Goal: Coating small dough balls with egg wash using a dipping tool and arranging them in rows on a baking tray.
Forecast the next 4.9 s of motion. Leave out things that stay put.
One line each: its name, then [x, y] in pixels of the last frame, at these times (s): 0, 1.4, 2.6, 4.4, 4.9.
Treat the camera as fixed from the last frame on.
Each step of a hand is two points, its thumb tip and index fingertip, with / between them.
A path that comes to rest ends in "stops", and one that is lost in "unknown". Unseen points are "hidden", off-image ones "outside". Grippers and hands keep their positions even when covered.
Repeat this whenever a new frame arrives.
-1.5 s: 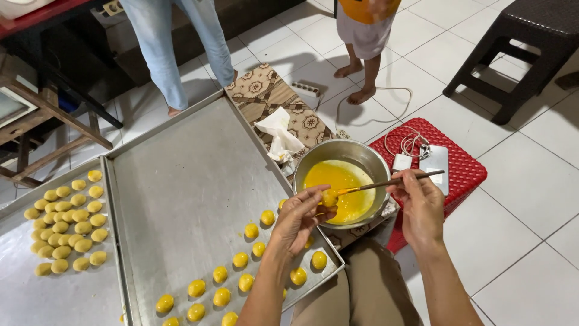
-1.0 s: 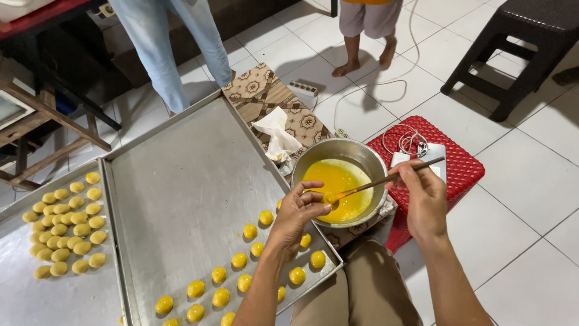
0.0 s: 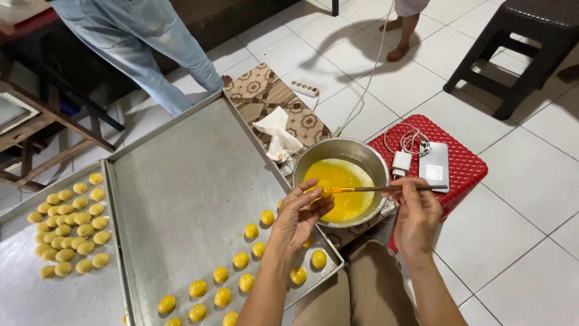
thin wooden-handled brush: [387, 188] [393, 194] [377, 184] [355, 176] [359, 193]
small yellow dough ball: [323, 190] [328, 191] [229, 238] [235, 243] [235, 243]
left hand: [320, 193]/[317, 181] [330, 196]/[317, 175] [230, 242]/[222, 231] [82, 310]/[54, 310] unknown
right hand: [408, 181]/[397, 183] [417, 188]/[403, 190] [384, 180]/[380, 179] [352, 173]/[353, 173] [353, 192]/[352, 201]

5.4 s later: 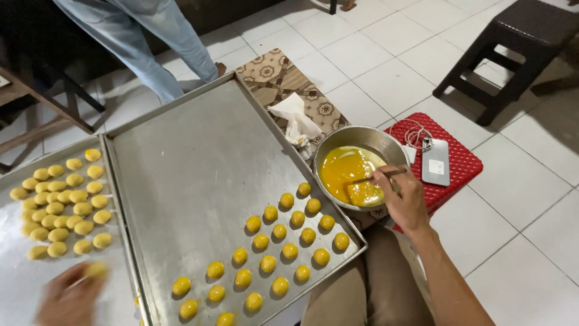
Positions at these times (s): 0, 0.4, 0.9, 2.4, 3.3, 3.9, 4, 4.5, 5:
thin wooden-handled brush: [378, 177] [408, 171] [412, 168] [404, 176] [416, 170] [422, 169] [421, 168] [414, 171] [411, 171]
small yellow dough ball: [95, 271] [315, 196] [350, 180] [345, 181] [353, 181] [351, 184] [351, 184] [354, 181] [352, 179]
left hand: [129, 270]/[113, 256] [324, 209]/[309, 184] [360, 192]/[347, 171] [346, 188]/[340, 171] [348, 185]/[348, 172] [344, 182]/[345, 172] [345, 181]/[346, 172] [353, 184]/[349, 172] [351, 186]/[347, 169]
right hand: [374, 177]/[369, 179] [424, 163]/[414, 167] [433, 158]/[419, 162] [411, 170]/[402, 173] [435, 161]/[423, 163] [440, 161]/[429, 163] [439, 160]/[429, 162] [422, 165]/[411, 169] [415, 167]/[408, 170]

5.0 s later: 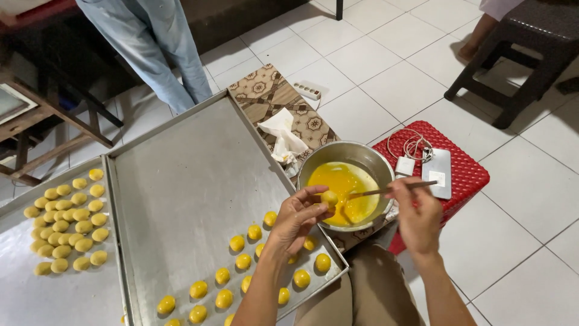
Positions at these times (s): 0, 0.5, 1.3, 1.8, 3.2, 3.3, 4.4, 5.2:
thin wooden-handled brush: [391, 189] [398, 188] [396, 186] [397, 181] [379, 190] [379, 189] hidden hidden
small yellow dough ball: [329, 198] [332, 199] [335, 201] [334, 203] [208, 249] [212, 251] [216, 256] [216, 256]
left hand: [327, 206]/[325, 187] [334, 207]/[330, 189] [336, 212]/[333, 187] [335, 214]/[327, 181] [210, 253]/[208, 243] [210, 259]/[212, 246] [147, 280]/[139, 268] outside
right hand: [394, 185]/[388, 189] [417, 180]/[405, 181] [415, 174]/[407, 176] [413, 171]/[402, 173] [412, 180]/[404, 184] [413, 178]/[403, 181] unknown

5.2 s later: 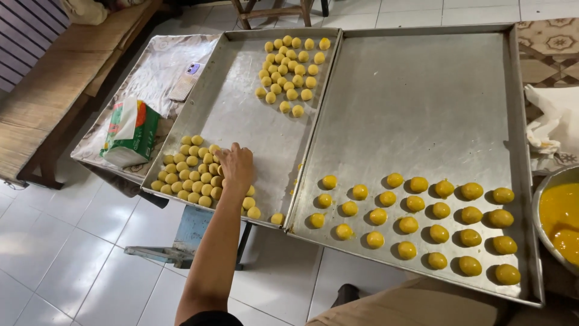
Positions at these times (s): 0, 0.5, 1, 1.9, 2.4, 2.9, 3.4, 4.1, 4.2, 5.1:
small yellow dough ball: hidden [304, 144] [575, 222] outside outside outside outside outside outside outside
left hand: [243, 164]/[246, 161] [306, 151]/[308, 134] [570, 246]/outside outside outside outside outside outside outside outside

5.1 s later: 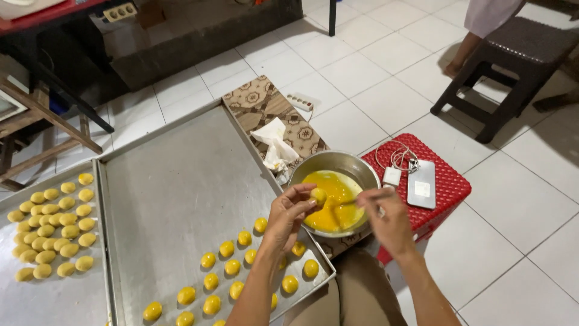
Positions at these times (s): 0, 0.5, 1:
thin wooden-handled brush: [364, 198] [393, 188] [384, 188]
right hand: [361, 198]/[359, 203] [411, 182]/[399, 184] [401, 181]/[392, 183]

